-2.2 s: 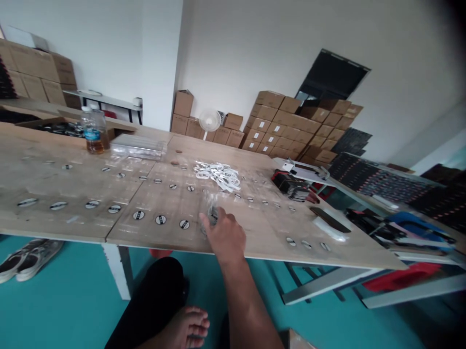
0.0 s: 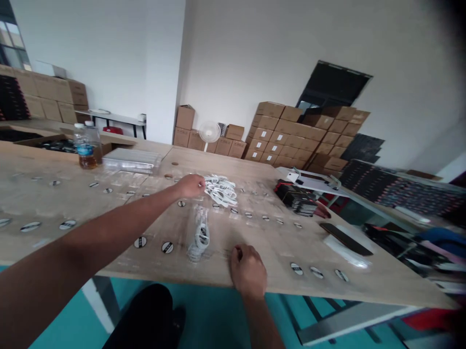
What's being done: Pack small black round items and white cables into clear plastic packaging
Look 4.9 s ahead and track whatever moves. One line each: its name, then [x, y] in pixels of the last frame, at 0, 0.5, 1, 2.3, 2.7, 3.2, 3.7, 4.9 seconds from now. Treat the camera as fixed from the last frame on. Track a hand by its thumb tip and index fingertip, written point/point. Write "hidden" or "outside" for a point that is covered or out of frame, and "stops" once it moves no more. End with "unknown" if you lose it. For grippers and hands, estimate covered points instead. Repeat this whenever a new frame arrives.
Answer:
left hand: [204, 189]/[205, 190] [197, 193]/[195, 190] unknown
right hand: [239, 250]/[235, 250] [241, 252]/[237, 253] [241, 253]/[237, 253] outside outside outside outside outside

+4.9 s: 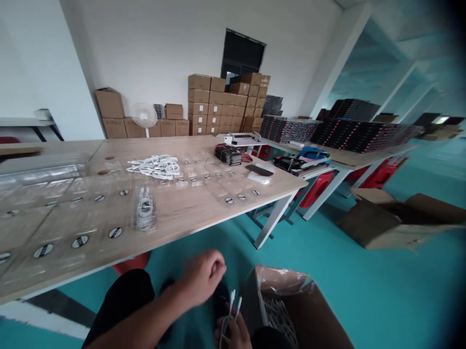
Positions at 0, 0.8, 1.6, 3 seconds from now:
coiled white cable: [229, 320] [229, 336] [220, 329] [188, 333]
clear plastic tray with round black label: [227, 196] [214, 319] [187, 326] [179, 328]
left hand: [223, 265]/[226, 268] outside [187, 316]/[185, 304] [185, 303]/[181, 311]
right hand: [227, 310]/[226, 302] [231, 312]/[222, 317] [211, 321]/[213, 332] [187, 327]/[188, 329]

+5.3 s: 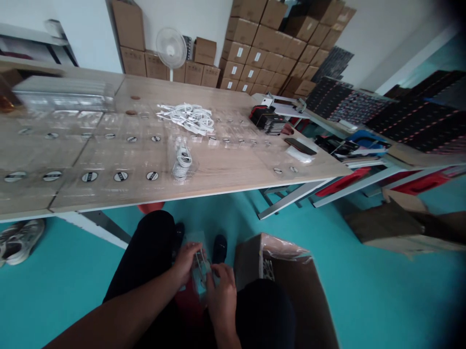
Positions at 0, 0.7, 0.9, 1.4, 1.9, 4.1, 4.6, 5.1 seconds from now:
coiled white cable: [203, 270] [203, 278] [205, 280] [203, 290] [210, 271] [227, 165] [205, 170] [205, 170]
clear plastic tray with round black label: [199, 267] [202, 270] [204, 273] [204, 280] [210, 266] [227, 164] [205, 169] [205, 169]
left hand: [203, 243]/[201, 247] [207, 246]/[203, 251] [210, 251]/[207, 254] [211, 254]/[208, 259] [212, 273]/[209, 243] [199, 248]/[197, 246] unknown
right hand: [212, 270]/[210, 268] [209, 278]/[213, 274] [209, 275]/[213, 274] [206, 274]/[209, 271] [215, 266]/[216, 261] [216, 173]/[233, 159] [234, 158]/[231, 158] [236, 163]/[231, 165]

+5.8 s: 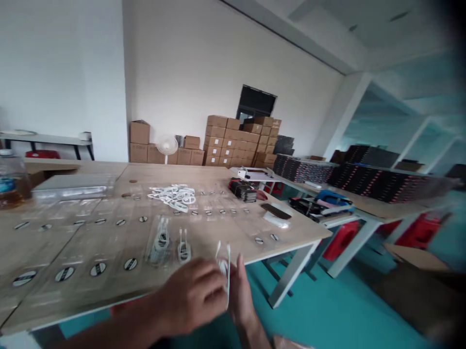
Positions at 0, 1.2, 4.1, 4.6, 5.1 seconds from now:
coiled white cable: [224, 270] outside [261, 262] [270, 272] outside
clear plastic tray with round black label: [256, 237] [256, 237] [256, 237] [258, 248] outside
left hand: [221, 293]/[223, 291] outside outside outside [209, 345]/[198, 328]
right hand: [237, 254]/[214, 269] outside [257, 262]/[259, 253] [265, 273]/[265, 275] outside

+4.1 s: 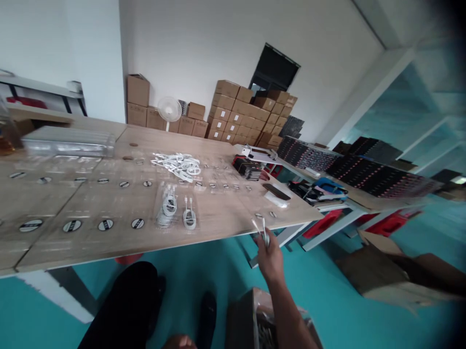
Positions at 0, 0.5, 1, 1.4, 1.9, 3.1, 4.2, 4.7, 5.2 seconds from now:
coiled white cable: [263, 236] [273, 245] outside outside outside outside outside outside outside
clear plastic tray with round black label: [258, 213] [260, 222] [212, 312] [191, 336] [192, 344] outside outside [179, 346] [182, 345]
left hand: [202, 346]/[192, 344] [207, 305]/[205, 312] [210, 295]/[199, 280] [192, 315]/[192, 291] [198, 328]/[193, 339] [190, 321]/[185, 324] [194, 335]/[195, 325] [189, 312]/[186, 314] unknown
right hand: [260, 235]/[262, 228] [268, 246]/[266, 246] outside/[222, 348] [214, 343]/[207, 347] outside [187, 346]/outside [192, 343]/outside outside outside

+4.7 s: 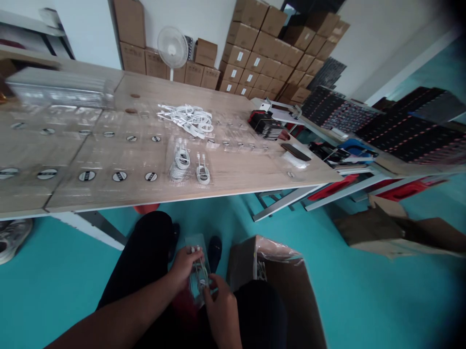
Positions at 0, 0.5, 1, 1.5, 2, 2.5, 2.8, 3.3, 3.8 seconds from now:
coiled white cable: [201, 276] [203, 275] [200, 288] [204, 272] [203, 275] [202, 272] [208, 270] [231, 189] [205, 169]
clear plastic tray with round black label: [198, 270] [200, 270] [202, 279] [203, 268] [203, 269] [202, 266] [208, 264] [230, 187] [205, 168]
right hand: [207, 285]/[207, 275] [210, 280]/[209, 274] [203, 278]/[203, 274] [209, 278]/[212, 263] [201, 291]/[210, 267] [193, 294]/[216, 267] [197, 289]/[220, 268] [221, 201]/[248, 187] [242, 172]/[240, 167]

